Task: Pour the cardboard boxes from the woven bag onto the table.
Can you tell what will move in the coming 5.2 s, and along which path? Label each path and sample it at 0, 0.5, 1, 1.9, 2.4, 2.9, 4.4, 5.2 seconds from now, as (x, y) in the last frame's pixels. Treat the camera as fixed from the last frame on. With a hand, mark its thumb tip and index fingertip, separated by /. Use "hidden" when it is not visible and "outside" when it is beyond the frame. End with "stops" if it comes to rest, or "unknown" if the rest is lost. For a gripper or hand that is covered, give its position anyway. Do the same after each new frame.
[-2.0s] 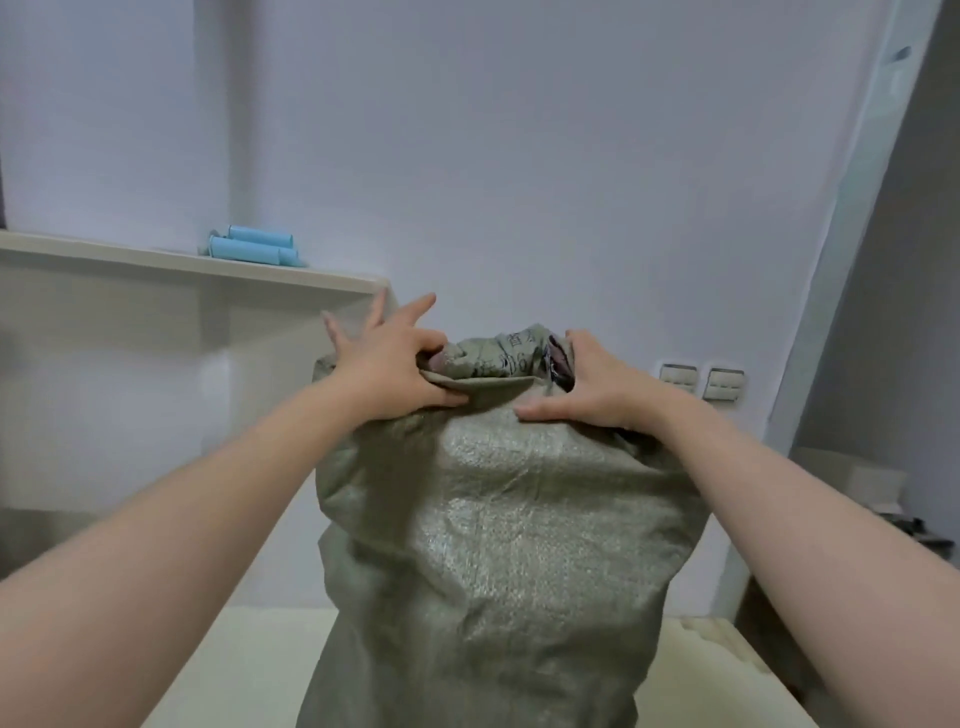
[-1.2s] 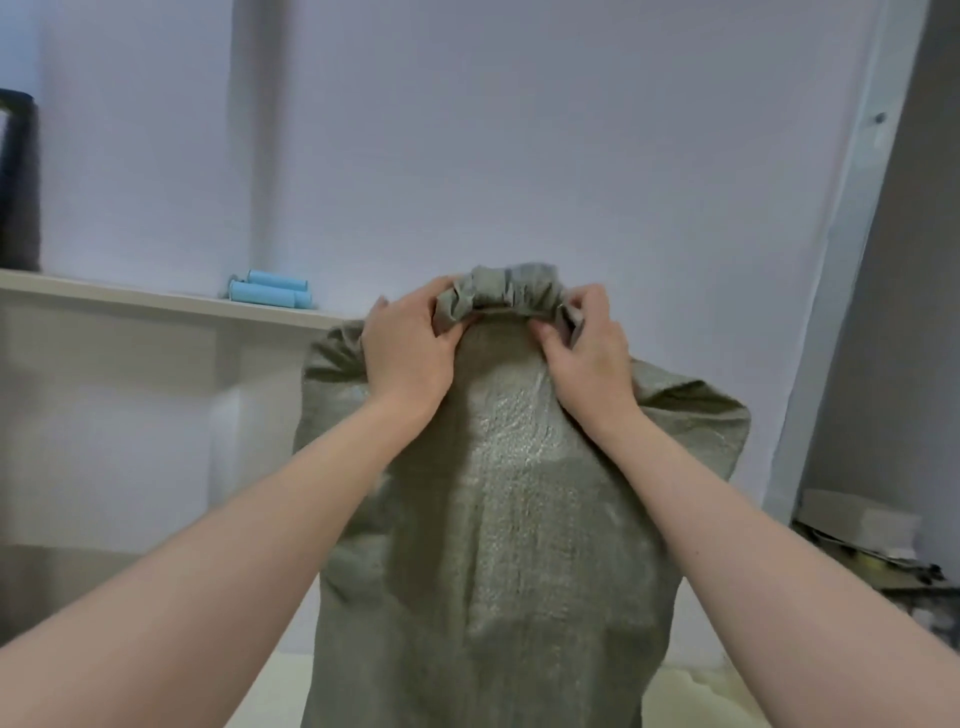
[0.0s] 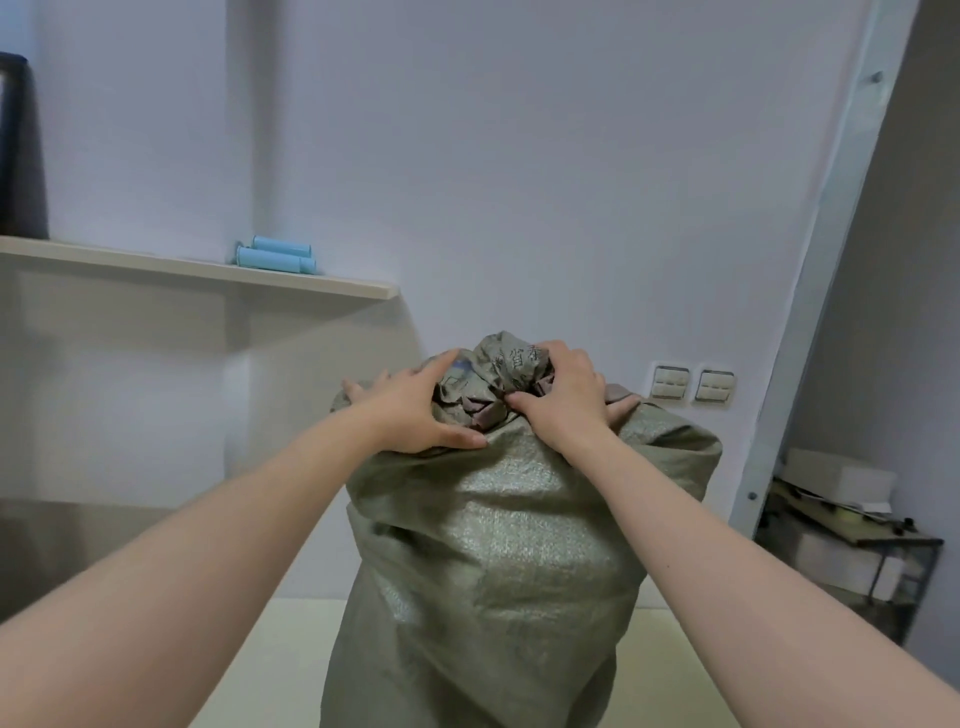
green woven bag: (502, 533) (513, 447) (511, 507) (504, 446) (492, 462) (494, 504) (508, 539) (469, 486)
left hand: (490, 439)/(462, 354) (449, 270)/(476, 246) (530, 385)/(481, 270) (493, 286)/(502, 248) (459, 375)/(481, 325) (491, 412)/(462, 307) (524, 449)/(517, 364) (460, 331)/(482, 312)
right hand: (507, 387)/(532, 348) (537, 263)/(545, 240) (513, 366)/(527, 345) (650, 271)/(633, 264) (541, 301)/(547, 340) (510, 383)/(521, 349) (529, 438)/(529, 345) (520, 364)/(513, 313)

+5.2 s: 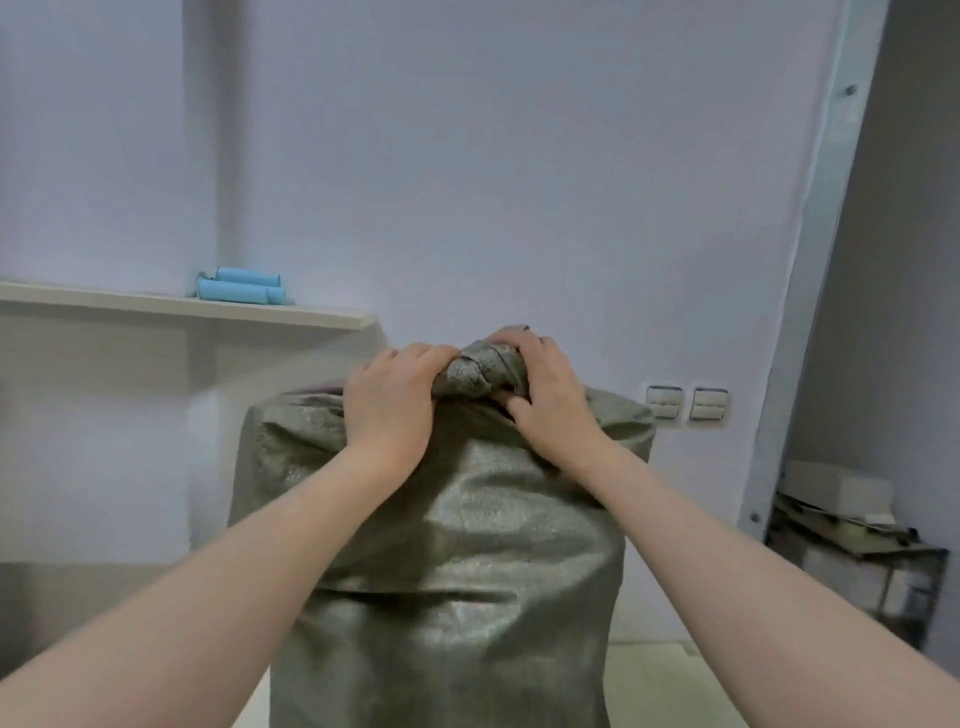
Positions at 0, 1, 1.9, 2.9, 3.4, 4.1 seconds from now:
green woven bag: (447, 540) (442, 587) (441, 579) (447, 513) (459, 574) (458, 531)
left hand: (433, 366)/(457, 343) (428, 478)/(417, 405) (424, 400)/(400, 368) (356, 316)/(381, 326) (459, 438)/(413, 381) (350, 318)/(404, 279)
right hand: (500, 398)/(491, 343) (495, 470)/(490, 390) (501, 444)/(509, 394) (567, 336)/(547, 316) (544, 409)/(541, 377) (604, 355)/(570, 296)

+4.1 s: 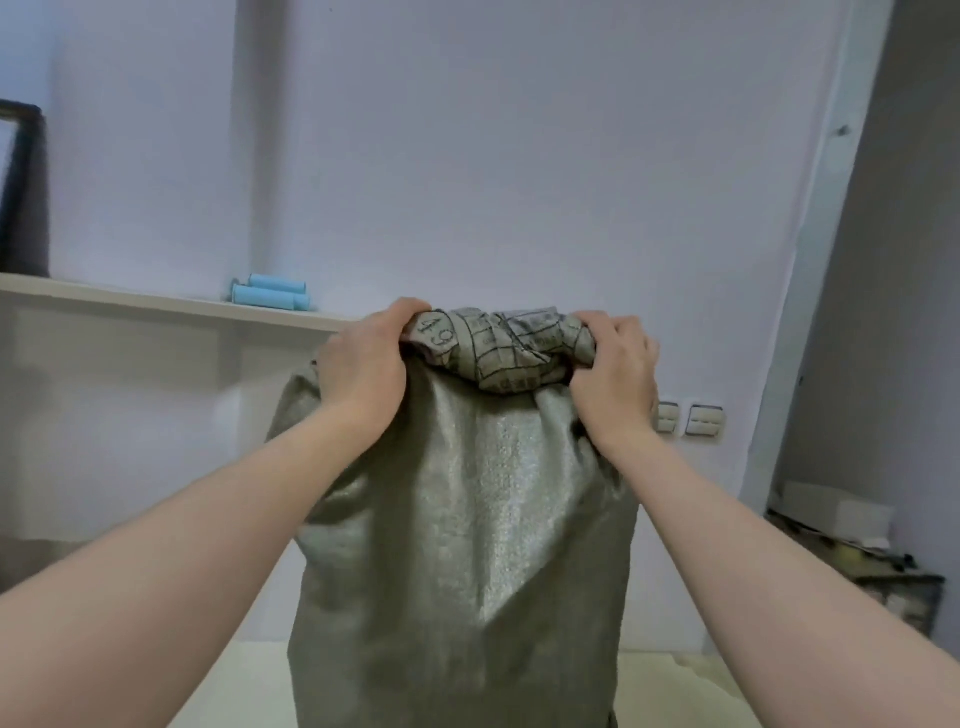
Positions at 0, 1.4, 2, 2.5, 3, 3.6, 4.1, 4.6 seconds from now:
green woven bag: (465, 518) (453, 551) (450, 581) (470, 521) (465, 577) (459, 565) (465, 556) (463, 587)
left hand: (379, 327)/(427, 294) (409, 391)/(441, 351) (346, 455)/(341, 450) (368, 349)/(393, 341) (467, 411)/(419, 395) (398, 398)/(433, 368) (411, 425)/(433, 386) (413, 482)/(330, 436)
right hand: (601, 367)/(572, 313) (573, 406)/(549, 366) (575, 432)/(550, 392) (616, 381)/(595, 341) (551, 387)/(549, 414) (570, 415)/(543, 373) (529, 459)/(542, 406) (566, 457)/(545, 410)

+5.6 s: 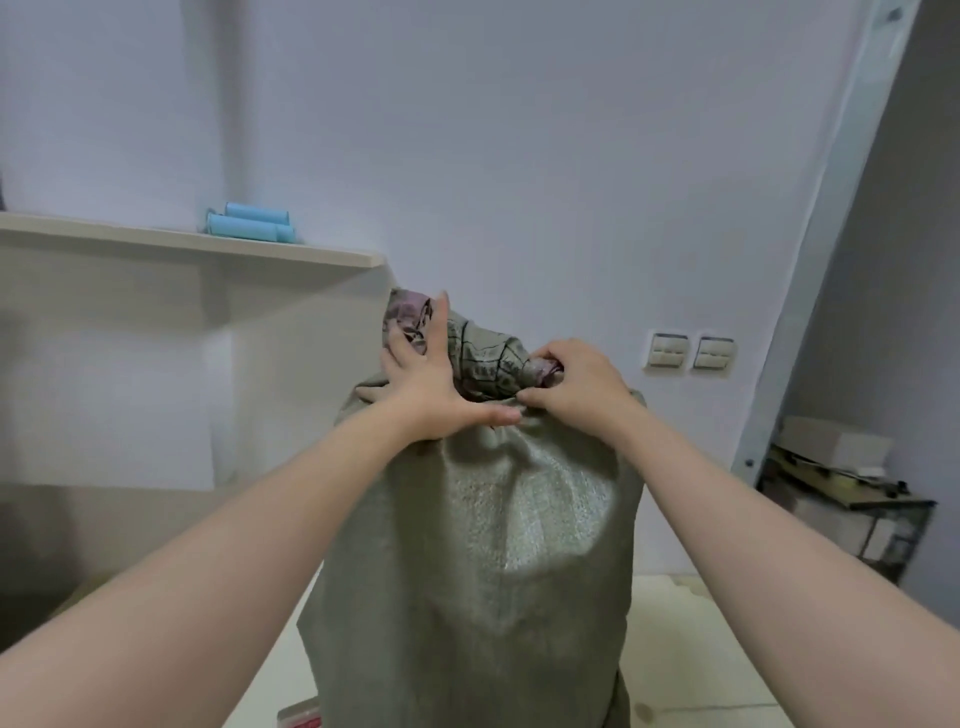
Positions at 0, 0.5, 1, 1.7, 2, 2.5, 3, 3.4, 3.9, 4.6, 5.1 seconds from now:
green woven bag: (480, 533) (493, 540) (465, 499) (447, 532) (451, 491) (449, 497) (451, 516) (463, 464) (435, 540) (469, 557) (486, 543)
left hand: (527, 415)/(444, 294) (499, 397)/(483, 367) (393, 308)/(393, 305) (425, 432)/(332, 333) (355, 333)/(369, 338) (388, 345)/(398, 334) (429, 383)/(404, 331) (385, 252)/(396, 248) (390, 392)/(403, 378) (422, 465)/(432, 451) (468, 339)/(363, 317)
right hand: (517, 393)/(529, 366) (591, 393)/(621, 412) (571, 290)/(569, 309) (524, 377)/(515, 348) (582, 312)/(567, 288) (524, 375)/(535, 345) (535, 374)/(548, 348) (587, 262)/(591, 226) (516, 412)/(534, 379) (546, 406)/(532, 369) (589, 407)/(567, 370)

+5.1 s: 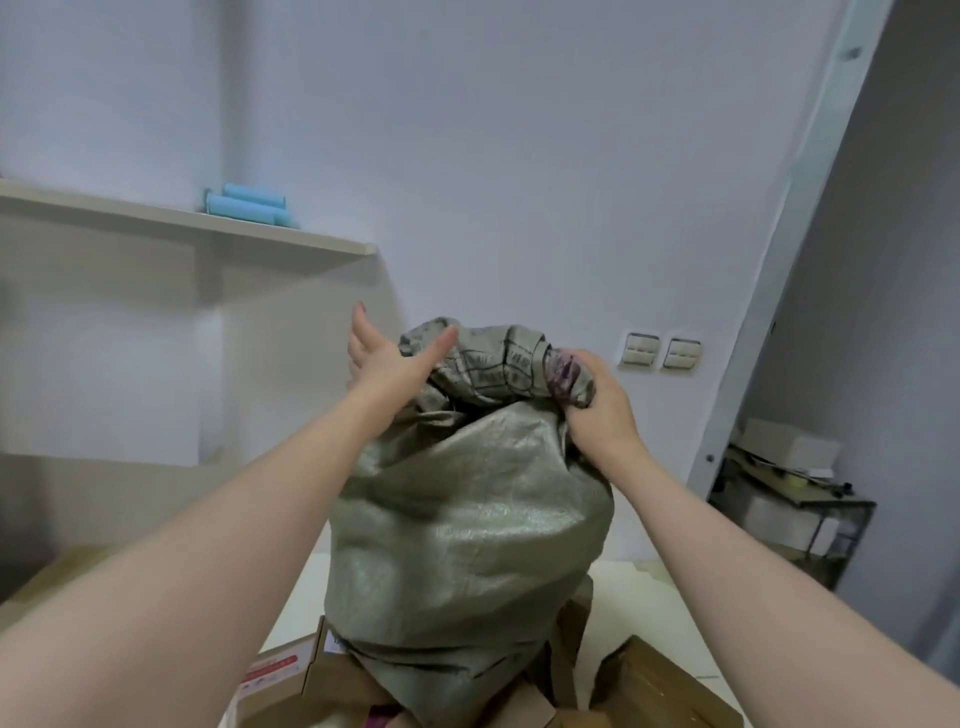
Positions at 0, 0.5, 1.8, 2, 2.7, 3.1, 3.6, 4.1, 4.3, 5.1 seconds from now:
green woven bag: (468, 510) (464, 534) (438, 499) (439, 521) (433, 530) (437, 504) (431, 515) (436, 526) (434, 531) (426, 509)
left hand: (460, 324)/(361, 300) (447, 438)/(437, 419) (423, 396)/(379, 307) (411, 456)/(393, 373) (421, 478)/(449, 387) (427, 366)/(442, 332) (448, 420)/(444, 400) (420, 497)/(429, 414) (413, 501)/(423, 425) (390, 467)/(402, 424)
right hand: (566, 391)/(548, 357) (485, 493)/(483, 433) (524, 398)/(507, 362) (516, 437)/(497, 397) (473, 471)/(495, 415) (531, 398)/(509, 358) (502, 457)/(507, 410) (482, 477)/(502, 425) (482, 513)/(492, 438) (502, 462)/(489, 415)

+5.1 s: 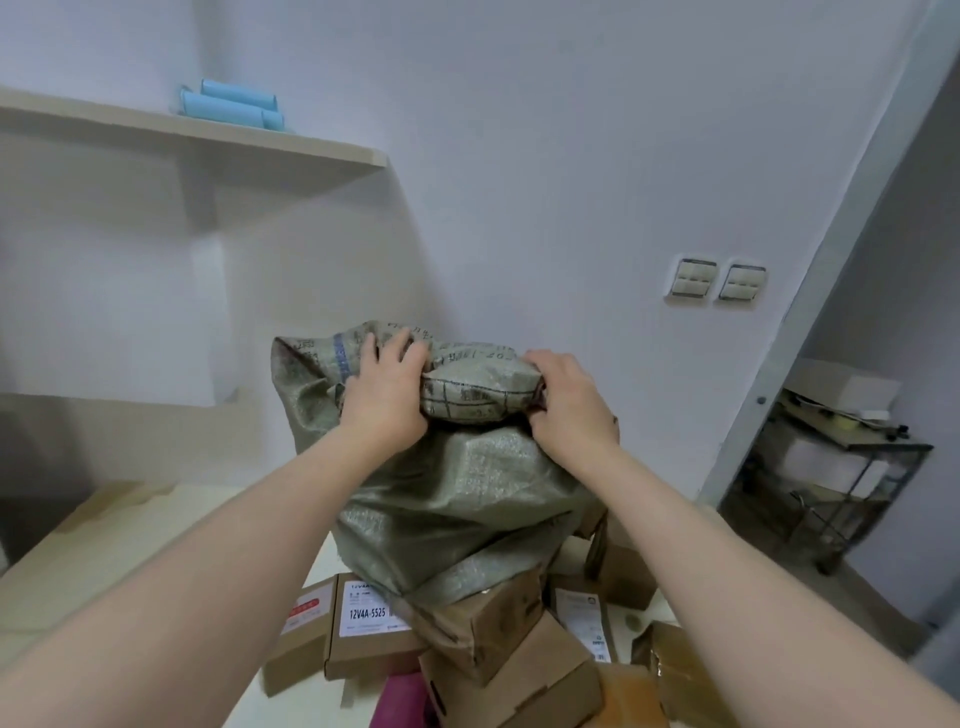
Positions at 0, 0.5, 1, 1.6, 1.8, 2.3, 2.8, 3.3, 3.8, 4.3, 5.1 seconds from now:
green woven bag: (450, 458) (445, 465) (453, 445) (473, 457) (474, 445) (484, 412) (464, 410) (446, 462) (452, 423) (437, 367) (466, 358)
left hand: (409, 412)/(421, 364) (398, 407)/(405, 373) (424, 410)/(420, 294) (437, 416)/(436, 352) (432, 378)/(436, 328) (445, 312)/(452, 270) (443, 337)/(462, 285) (452, 444)/(472, 379) (487, 352)/(432, 297) (539, 383)/(442, 273) (511, 320)/(425, 293)
right hand: (537, 408)/(522, 354) (484, 436)/(505, 365) (522, 356)/(513, 297) (525, 439)/(535, 370) (543, 399)/(544, 339) (571, 337)/(574, 281) (561, 373)/(573, 315) (522, 470)/(536, 421) (507, 383)/(554, 333) (521, 330)/(558, 333) (549, 334)/(531, 336)

